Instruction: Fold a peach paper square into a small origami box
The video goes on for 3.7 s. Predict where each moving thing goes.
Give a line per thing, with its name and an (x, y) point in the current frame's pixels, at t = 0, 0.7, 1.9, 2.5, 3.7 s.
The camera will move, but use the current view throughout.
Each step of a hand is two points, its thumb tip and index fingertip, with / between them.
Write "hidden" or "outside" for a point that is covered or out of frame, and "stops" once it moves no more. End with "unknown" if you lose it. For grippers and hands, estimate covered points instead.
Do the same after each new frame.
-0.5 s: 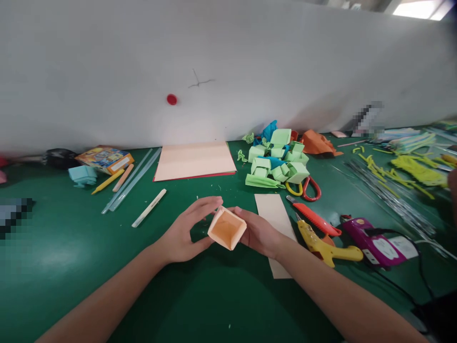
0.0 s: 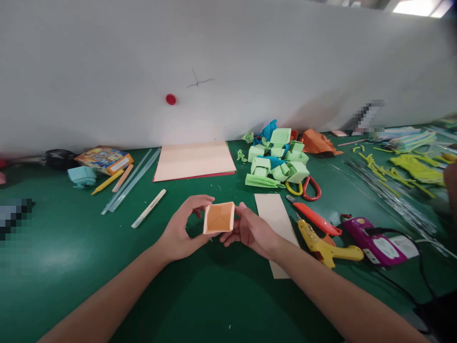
small peach origami box: (219, 218) (127, 199) hidden (125, 205) (125, 205)
left hand: (214, 229)/(212, 205) (128, 212)/(111, 192) unknown
right hand: (239, 201)/(218, 214) (229, 215)/(216, 222) (216, 243)/(208, 246) (216, 251)/(206, 254) (221, 250)/(209, 255)

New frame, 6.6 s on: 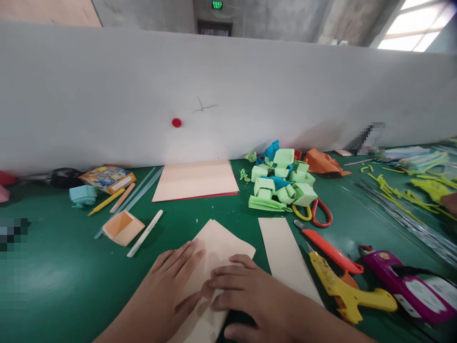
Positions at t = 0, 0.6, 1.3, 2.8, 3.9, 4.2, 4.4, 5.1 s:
peach paper sheet: (211, 272) (220, 275) (227, 277) (228, 265) stops
left hand: (199, 288)/(206, 253) (199, 303)/(215, 273) (215, 336)/(223, 274) (203, 296)/(220, 262) (200, 280)/(209, 251) (199, 280)/(208, 251) (199, 279)/(209, 251) (198, 281)/(213, 256)
right hand: outside/(210, 317) (227, 294)/(230, 298) (237, 278)/(220, 260) (233, 297)/(218, 259) stops

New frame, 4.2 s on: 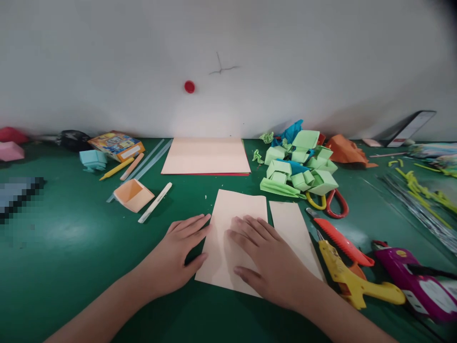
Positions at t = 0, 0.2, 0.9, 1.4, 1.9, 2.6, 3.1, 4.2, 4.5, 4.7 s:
left hand: (204, 250)/(214, 225) (204, 249)/(215, 226) (203, 251)/(218, 230) (204, 250)/(219, 230) (204, 250)/(219, 230) (203, 251)/(219, 232) (210, 238)/(214, 237) (259, 213)/(263, 215) (263, 206)/(261, 210) (262, 202)/(262, 206)

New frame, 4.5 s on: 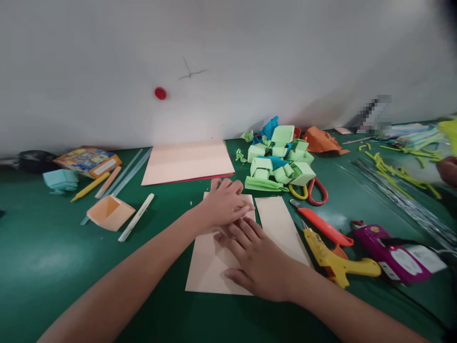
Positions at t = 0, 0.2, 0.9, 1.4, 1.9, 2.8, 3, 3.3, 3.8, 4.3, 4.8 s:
left hand: (248, 206)/(248, 210) (247, 202)/(248, 206) (244, 202)/(253, 198) stops
right hand: (223, 274)/(217, 239) (223, 274)/(217, 239) (223, 274)/(216, 237) (227, 269)/(219, 230) (268, 223)/(251, 204) (272, 230)/(253, 215) (272, 231)/(253, 216) (263, 233)/(254, 221) (262, 236)/(255, 230) (263, 238)/(257, 235) (264, 240)/(257, 237)

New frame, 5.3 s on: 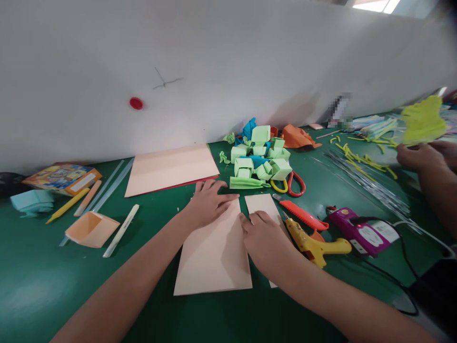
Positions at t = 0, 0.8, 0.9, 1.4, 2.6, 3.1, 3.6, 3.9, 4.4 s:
left hand: (230, 201)/(239, 197) (230, 201)/(240, 196) (230, 201)/(240, 196) (230, 201)/(239, 197) (229, 201)/(239, 197) (229, 201)/(239, 196) (232, 217)/(243, 221) (231, 224)/(244, 227) (226, 207)/(243, 213)
right hand: (251, 239)/(246, 237) (248, 243)/(244, 240) (249, 243)/(244, 239) (247, 246)/(244, 245) (252, 265)/(249, 264) (257, 272)/(253, 269) (254, 269)/(252, 266) (253, 271)/(251, 266) (254, 270)/(254, 269)

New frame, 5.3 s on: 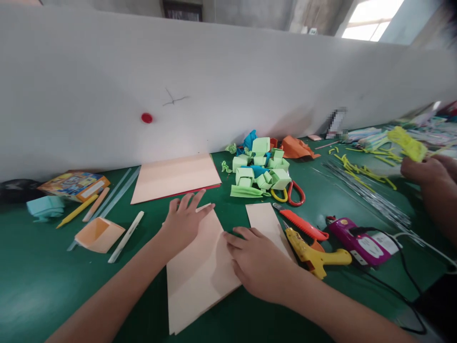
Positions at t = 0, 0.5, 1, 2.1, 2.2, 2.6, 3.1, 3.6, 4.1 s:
peach paper sheet: (201, 263) (194, 272) stops
left hand: (194, 216)/(212, 206) (210, 235)/(216, 217) stops
right hand: (233, 261)/(227, 251) (225, 267)/(219, 247) (234, 271)/(232, 268) (234, 219)/(231, 206) (235, 221)/(231, 206) (232, 221)/(230, 202) (238, 222)/(231, 205) stops

